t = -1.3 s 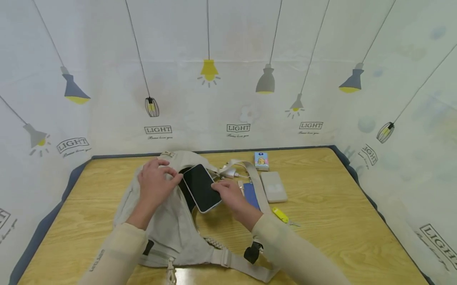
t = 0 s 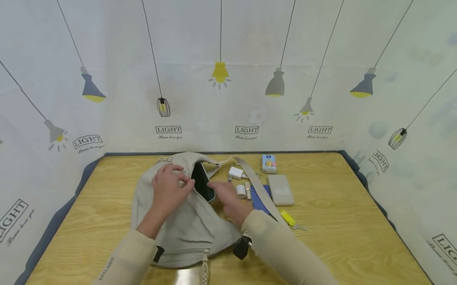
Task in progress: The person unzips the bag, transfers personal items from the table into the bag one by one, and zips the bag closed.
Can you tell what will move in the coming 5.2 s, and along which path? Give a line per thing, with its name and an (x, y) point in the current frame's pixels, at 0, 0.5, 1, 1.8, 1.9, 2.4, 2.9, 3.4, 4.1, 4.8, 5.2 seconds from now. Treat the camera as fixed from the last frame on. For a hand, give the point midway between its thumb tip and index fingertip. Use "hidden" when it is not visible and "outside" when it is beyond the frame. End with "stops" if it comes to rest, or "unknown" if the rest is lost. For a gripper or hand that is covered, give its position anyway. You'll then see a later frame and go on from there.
light grey sling bag: (184, 215) (184, 215) (183, 215) (181, 216) (181, 217) (180, 216) (179, 217) (171, 216) stops
left hand: (194, 181) (192, 181) (193, 183) (192, 185) (192, 186) (190, 188) (185, 191) (176, 190) stops
right hand: (209, 183) (207, 192) (203, 194) (201, 199) (201, 199) (214, 186) (242, 175) (266, 173) (279, 176) (278, 184) (278, 185)

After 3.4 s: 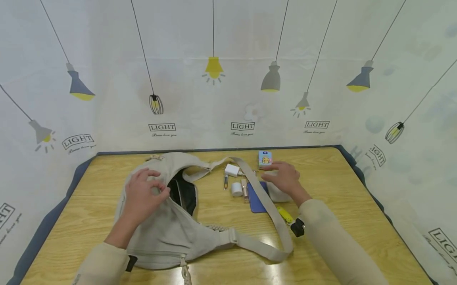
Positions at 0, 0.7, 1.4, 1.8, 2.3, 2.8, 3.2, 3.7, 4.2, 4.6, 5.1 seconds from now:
light grey power bank: (277, 192) (277, 192) (276, 185) (276, 185) (275, 184) (275, 183) (275, 184) (274, 179) (256, 175) (225, 181) (195, 191)
right hand: (262, 170) (276, 173) (275, 181) (275, 182) (277, 184) (277, 184) (278, 180) (278, 173) (261, 169) (231, 174) (203, 182)

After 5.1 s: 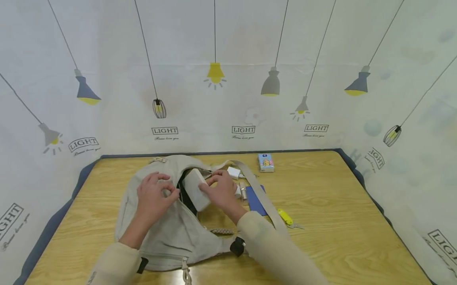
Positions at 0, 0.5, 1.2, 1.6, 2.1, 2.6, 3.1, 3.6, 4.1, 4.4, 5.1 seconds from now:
light grey power bank: (197, 189) (189, 190) (187, 195) (188, 192) (185, 194) (181, 195) hidden hidden hidden hidden hidden
right hand: (205, 184) (194, 186) (194, 196) (194, 191) (193, 197) (189, 196) (190, 196) (203, 188) (228, 180) (242, 176) (262, 174)

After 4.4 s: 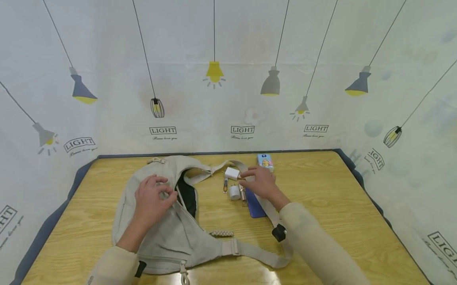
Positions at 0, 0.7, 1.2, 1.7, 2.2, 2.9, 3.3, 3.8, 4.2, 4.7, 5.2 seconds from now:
light grey sling bag: (166, 221) (167, 221) (166, 221) (167, 221) (166, 220) (166, 220) (167, 220) (181, 213) (198, 204) (200, 198) (206, 203)
left hand: (177, 193) (177, 193) (177, 193) (176, 193) (175, 194) (174, 195) (175, 194) (177, 185) (179, 173) (174, 157) (193, 162)
right hand: (241, 177) (261, 174) (260, 173) (265, 175) (225, 181) (197, 192) (197, 195) (210, 190) (220, 176) (222, 160) (216, 164)

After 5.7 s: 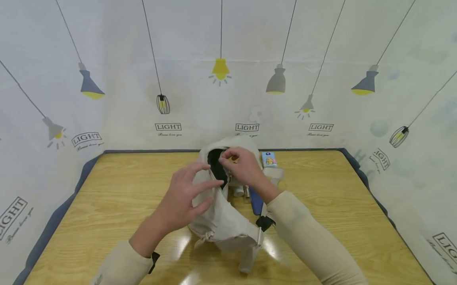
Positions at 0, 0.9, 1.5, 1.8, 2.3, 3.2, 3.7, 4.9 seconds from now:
left hand: (219, 189) (209, 192) (205, 185) (204, 184) (210, 193) (209, 191) (208, 196) (206, 195)
right hand: (222, 159) (229, 168) (216, 191) (216, 185) (217, 182) (216, 186) (214, 184) (217, 178)

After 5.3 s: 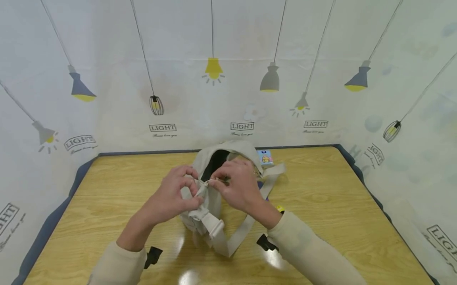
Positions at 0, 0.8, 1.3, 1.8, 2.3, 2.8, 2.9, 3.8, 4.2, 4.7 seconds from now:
light grey sling bag: (209, 196) (211, 196) (207, 193) (206, 192) (207, 191) (208, 187) (208, 186) (197, 195) stops
left hand: (201, 196) (202, 195) (194, 198) (191, 196) (189, 201) (196, 209) (199, 210) (205, 143) (203, 145) (202, 147)
right hand: (212, 178) (218, 177) (232, 162) (239, 155) (249, 143) (244, 132) (238, 130) (226, 139) (239, 137) (239, 138)

